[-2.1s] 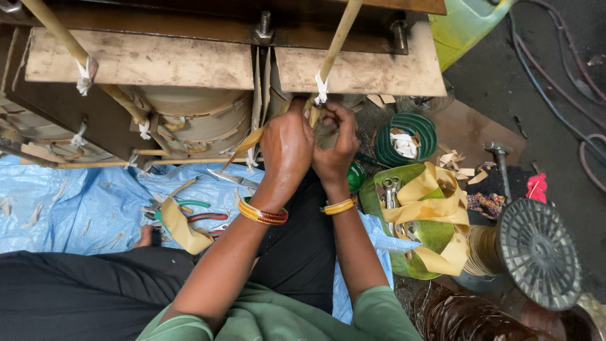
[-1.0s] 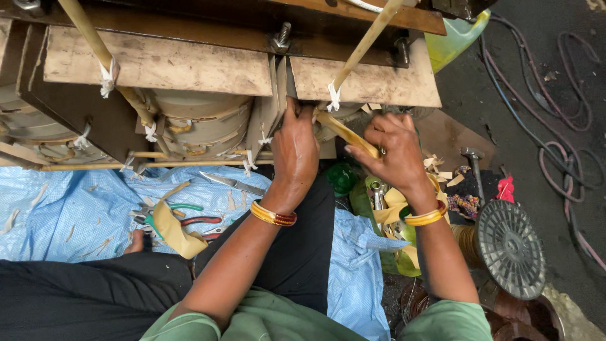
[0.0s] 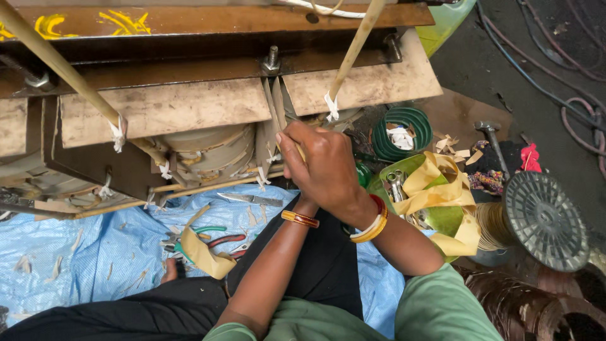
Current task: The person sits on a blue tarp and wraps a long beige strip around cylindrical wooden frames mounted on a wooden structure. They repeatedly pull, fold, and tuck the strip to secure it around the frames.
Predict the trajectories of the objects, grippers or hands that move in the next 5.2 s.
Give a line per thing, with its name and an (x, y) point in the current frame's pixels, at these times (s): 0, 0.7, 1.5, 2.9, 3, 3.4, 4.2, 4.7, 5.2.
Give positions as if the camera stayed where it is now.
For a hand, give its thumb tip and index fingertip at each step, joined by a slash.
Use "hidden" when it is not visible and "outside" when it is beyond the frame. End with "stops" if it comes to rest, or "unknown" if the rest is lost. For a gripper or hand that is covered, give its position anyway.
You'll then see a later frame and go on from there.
beige paper strip: (301, 149) (262, 177) (295, 158) (359, 129) (357, 133) (310, 128) (292, 158) (283, 133) (346, 129)
left hand: (311, 154)/(322, 147) (306, 126)/(307, 131) (316, 132)/(310, 116) (317, 122)/(315, 117) (317, 121)/(316, 114) (287, 143)/(311, 125) (307, 128)/(303, 116) (311, 112)/(305, 107) (311, 122)/(309, 110)
right hand: (278, 136)/(284, 145) (331, 128)/(330, 120) (326, 127)/(327, 114) (368, 149)/(377, 139) (372, 153)/(383, 147) (276, 148)/(292, 155) (311, 112)/(323, 104) (335, 123)/(338, 106) (349, 144)/(365, 128)

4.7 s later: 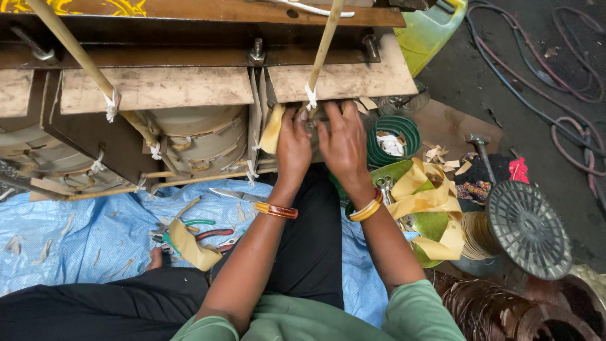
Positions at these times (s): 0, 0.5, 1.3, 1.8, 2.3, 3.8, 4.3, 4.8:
beige paper strip: (273, 129) (330, 125) (259, 146) (276, 130) (279, 115) (273, 118) (269, 113) (315, 106)
right hand: (322, 120)/(325, 104) (333, 139)/(348, 125) (286, 164)/(292, 154) (303, 107)/(314, 104) (322, 122)/(326, 99) (301, 106)/(313, 106) (299, 103)/(309, 105) (316, 115)/(326, 95)

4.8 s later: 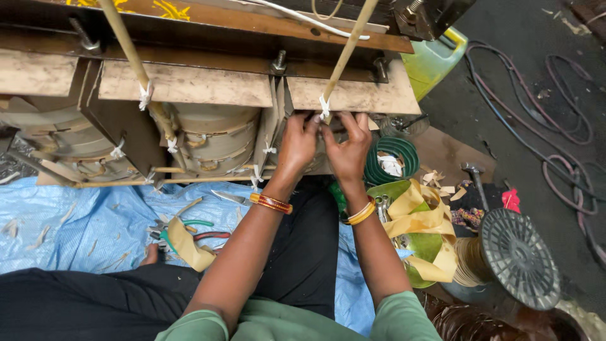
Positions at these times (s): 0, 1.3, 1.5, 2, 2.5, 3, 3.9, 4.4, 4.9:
beige paper strip: (323, 119) (297, 127) (295, 124) hidden hidden hidden (330, 132) hidden hidden
left hand: (317, 116)/(308, 112) (313, 122)/(313, 116) (311, 118)/(310, 110) (313, 131)/(311, 116) (318, 115)/(308, 110) (320, 113)/(313, 103) (327, 126)/(319, 120) (313, 122)/(315, 115) (295, 122)/(286, 102)
right hand: (324, 127)/(335, 109) (322, 125)/(329, 114) (320, 116)/(327, 118) (317, 116)/(327, 125) (335, 129)/(338, 114) (331, 127)/(339, 113) (327, 144)/(333, 145) (346, 173)/(350, 162) (331, 208)/(344, 191)

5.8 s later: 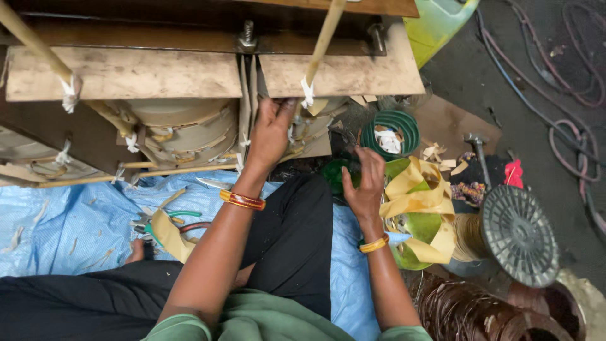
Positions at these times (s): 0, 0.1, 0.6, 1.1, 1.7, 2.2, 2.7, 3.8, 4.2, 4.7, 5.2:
beige paper strip: (169, 236) (169, 236) (169, 236) (169, 236) (169, 236) (169, 236) (169, 236) (268, 215) (275, 206) (290, 215) (284, 222)
left hand: (293, 99)/(291, 91) (297, 100)/(297, 95) (314, 94)/(318, 85) (330, 120)/(321, 101) (316, 103)/(325, 96) (310, 100)/(316, 99) (221, 236)/(234, 221) (219, 222)/(218, 214) (223, 199)/(226, 195) (231, 203)/(238, 204) (227, 207)/(234, 215)
right hand: (345, 169)/(358, 148) (341, 153)/(352, 143) (328, 123)/(320, 109) (326, 121)/(331, 109) (329, 148)/(316, 135) (334, 133)/(337, 107) (310, 181)/(297, 172) (331, 207)/(341, 208) (347, 206)/(346, 202) (361, 223)/(357, 216) (358, 226)/(355, 219)

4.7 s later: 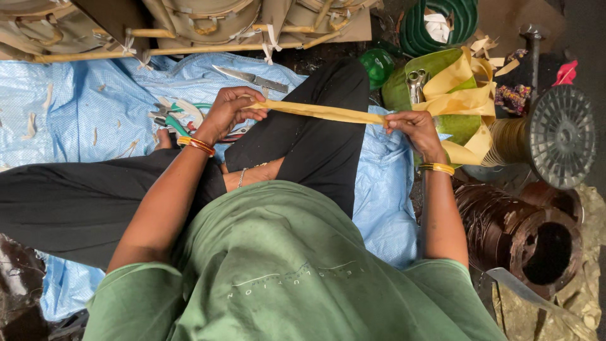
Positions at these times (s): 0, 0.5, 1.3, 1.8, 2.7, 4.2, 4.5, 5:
beige paper strip: (320, 112) (315, 119) (268, 106) (195, 137) (188, 142) (275, 132) (287, 133) (286, 131)
left hand: (253, 98)/(261, 99) (250, 101)/(258, 111) (198, 131)/(202, 130) (122, 161)/(163, 154) (150, 105)/(152, 87) (279, 69)/(281, 46) (270, 60)/(269, 45) (257, 67)/(262, 55)
right hand: (391, 125)/(388, 118) (389, 127)/(387, 120) (392, 89)/(396, 79) (375, 84)/(379, 55) (378, 65)/(382, 36) (281, 58)/(275, 55) (273, 51)/(266, 36) (266, 65)/(263, 55)

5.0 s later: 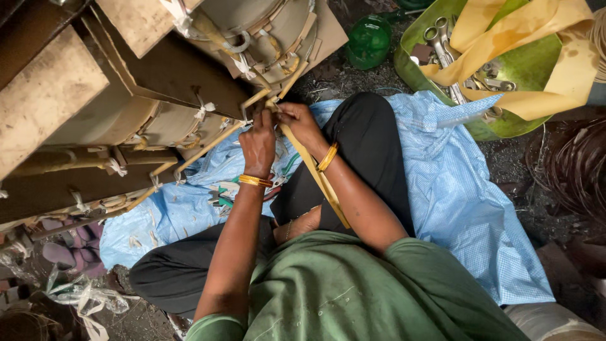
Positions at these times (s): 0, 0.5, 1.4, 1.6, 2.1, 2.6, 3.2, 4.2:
beige paper strip: (312, 168) (313, 168) (332, 139) (324, 141) (314, 103) (291, 123) (286, 110) (310, 93)
left hand: (266, 123)/(265, 111) (263, 121)/(259, 100) (271, 120)/(266, 103) (269, 115)/(266, 104) (268, 115)/(264, 97) (275, 104)/(274, 106) (271, 104)/(272, 111) (274, 106)/(270, 99)
right hand: (274, 115)/(267, 108) (268, 108)/(266, 111) (283, 101)/(283, 111) (299, 91)/(290, 108) (294, 103)/(293, 104) (282, 110)/(272, 91) (287, 121)/(290, 113) (305, 72)/(297, 87)

